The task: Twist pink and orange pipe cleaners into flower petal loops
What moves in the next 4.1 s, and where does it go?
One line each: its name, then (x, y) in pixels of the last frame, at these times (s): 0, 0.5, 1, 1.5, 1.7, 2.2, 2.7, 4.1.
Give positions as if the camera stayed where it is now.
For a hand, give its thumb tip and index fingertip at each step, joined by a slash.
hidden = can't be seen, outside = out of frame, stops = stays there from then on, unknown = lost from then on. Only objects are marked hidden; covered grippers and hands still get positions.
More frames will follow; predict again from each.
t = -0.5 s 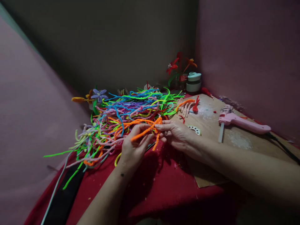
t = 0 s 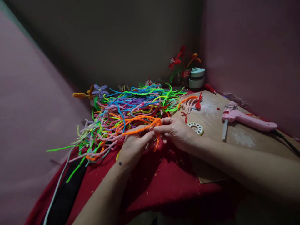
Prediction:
left hand: (157, 131)/(158, 134) (158, 133)/(161, 139) (149, 125)/(148, 122) (154, 135)/(158, 131) (150, 135)/(157, 133) (152, 137)/(155, 136) (162, 142)/(165, 140) (158, 135)/(154, 136)
right hand: (153, 129)/(155, 129) (152, 132)/(154, 131) (157, 128)/(158, 127) (157, 130)/(158, 128) (157, 131)/(159, 130) (158, 133)/(161, 134) (159, 133)/(161, 133) (155, 129)/(157, 129)

